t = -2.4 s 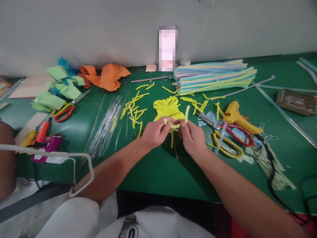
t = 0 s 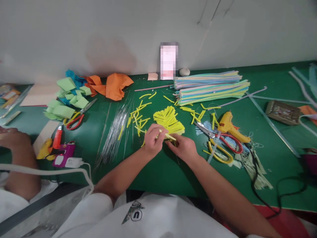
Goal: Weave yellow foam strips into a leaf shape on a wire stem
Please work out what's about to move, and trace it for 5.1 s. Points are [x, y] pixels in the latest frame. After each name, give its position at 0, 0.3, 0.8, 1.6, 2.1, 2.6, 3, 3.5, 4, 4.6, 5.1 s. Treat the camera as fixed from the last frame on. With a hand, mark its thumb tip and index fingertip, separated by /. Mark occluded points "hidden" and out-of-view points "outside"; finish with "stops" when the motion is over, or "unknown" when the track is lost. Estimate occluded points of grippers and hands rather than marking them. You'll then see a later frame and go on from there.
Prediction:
long pale yellow strip: [169, 137] [170, 136] [170, 136] [168, 138] [164, 137] [160, 135] [160, 134] [162, 133] [160, 132] [160, 134] [159, 136]
left hand: [164, 132]/[168, 133] [166, 132]/[170, 131] [167, 134]/[174, 131] [163, 131]/[168, 130] [159, 128]/[164, 127] [150, 120]/[155, 121] [150, 120]/[156, 121] [153, 123]/[157, 123] [151, 120]/[155, 121] [169, 138]/[172, 136] [154, 131]/[159, 131]
right hand: [169, 142]/[169, 138] [170, 141]/[168, 138] [171, 142]/[169, 136] [170, 145]/[169, 139] [166, 138]/[160, 138] [167, 141]/[161, 141] [165, 145]/[161, 142] [166, 145]/[164, 142] [165, 141]/[157, 137] [166, 144]/[169, 144] [161, 142]/[164, 141]

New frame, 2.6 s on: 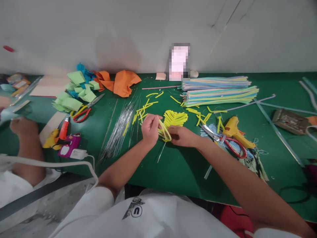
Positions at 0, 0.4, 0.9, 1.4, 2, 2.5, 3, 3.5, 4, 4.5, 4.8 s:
long pale yellow strip: [166, 133] [166, 132] [168, 132] [166, 131] [166, 132] [166, 134] [166, 136] [167, 134] [171, 127] [161, 128] [168, 128]
left hand: [157, 118]/[162, 119] [157, 118]/[162, 119] [160, 121]/[164, 121] [158, 118]/[162, 119] [175, 136]/[179, 135] [161, 128]/[166, 129] [163, 130]/[167, 130] [163, 130]/[166, 128] [171, 134]/[172, 132] [165, 135]/[167, 135] [169, 138]/[167, 136]
right hand: [171, 140]/[165, 140] [170, 144]/[165, 140] [170, 143]/[168, 141] [170, 140]/[161, 136] [171, 143]/[173, 143] [165, 140]/[167, 140] stops

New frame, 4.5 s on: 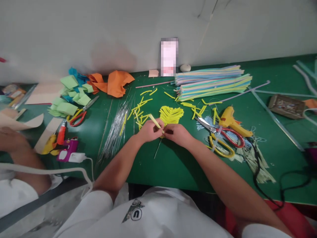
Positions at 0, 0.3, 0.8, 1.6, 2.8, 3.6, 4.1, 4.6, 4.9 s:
yellow woven leaf on wire stem: [171, 116] [171, 116] [171, 116] [171, 117] [172, 113] [174, 109] [181, 103] [179, 103] [182, 100]
long pale yellow strip: [157, 124] [164, 124] [169, 127] [169, 134] [170, 125] [180, 124] [180, 124] [181, 123] [183, 125]
left hand: [161, 131]/[163, 131] [165, 133]/[163, 132] [161, 134]/[163, 134] [157, 130]/[158, 131] [157, 117]/[155, 117] [164, 120]/[160, 120] [162, 120]/[159, 120] [160, 119]/[157, 119] [161, 118]/[160, 119]
right hand: [163, 134]/[164, 135] [165, 135]/[165, 135] [165, 135]/[166, 135] [170, 136]/[168, 136] [171, 125]/[170, 127] [173, 121]/[166, 125] [173, 122]/[171, 121] stops

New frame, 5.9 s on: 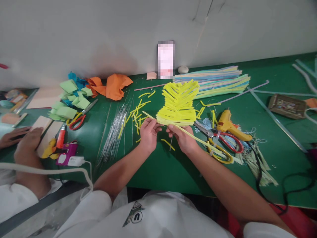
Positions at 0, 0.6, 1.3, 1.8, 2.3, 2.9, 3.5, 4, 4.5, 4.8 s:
yellow woven leaf on wire stem: [179, 104] [181, 103] [183, 105] [184, 104] [183, 104] [180, 103] [172, 100] [169, 101] [164, 102] [164, 103]
left hand: [157, 119]/[155, 120] [161, 122]/[155, 120] [161, 120]/[159, 118] [160, 120]/[157, 119] [160, 121]/[158, 122] [161, 120]/[157, 122] [157, 119]/[154, 120] [162, 120]/[160, 117] [167, 124]/[165, 117] [168, 125]/[166, 121]
right hand: [169, 125]/[168, 127] [169, 125]/[169, 127] [169, 126]/[169, 127] [169, 126]/[168, 127] [168, 126]/[168, 127] [168, 127]/[169, 127] [175, 122]/[174, 127] [173, 123]/[173, 124] [172, 124]/[172, 124] [171, 125]/[172, 124]

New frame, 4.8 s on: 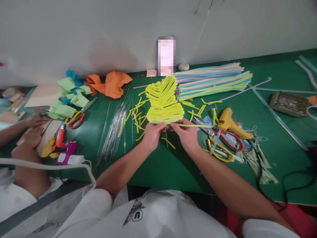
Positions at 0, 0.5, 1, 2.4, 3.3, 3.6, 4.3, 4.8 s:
long pale yellow strip: [179, 125] [177, 125] [177, 125] [177, 123] [172, 123] stops
left hand: [168, 123]/[166, 119] [168, 125]/[165, 121] [167, 124]/[164, 119] [168, 124]/[165, 118] [169, 125]/[169, 122] [169, 123]/[168, 120] [167, 121]/[164, 112] [169, 122]/[166, 113]

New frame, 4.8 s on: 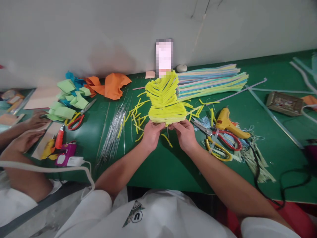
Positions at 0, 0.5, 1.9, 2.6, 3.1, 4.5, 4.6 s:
yellow woven leaf on wire stem: [165, 99] [165, 101] [158, 107] [155, 106] [158, 107] stops
long pale yellow strip: [170, 121] [171, 123] [174, 122] [174, 123] [178, 127] stops
left hand: [168, 123]/[165, 114] [169, 124]/[165, 114] [169, 126]/[164, 116] [166, 124]/[162, 119] [170, 127]/[167, 122] [170, 127]/[166, 118] [170, 128]/[167, 119]
right hand: [173, 123]/[173, 122] [170, 125]/[171, 122] [172, 124]/[172, 130] [177, 121]/[177, 118] [183, 117]/[182, 118] [170, 124]/[176, 124] [170, 124]/[176, 123]

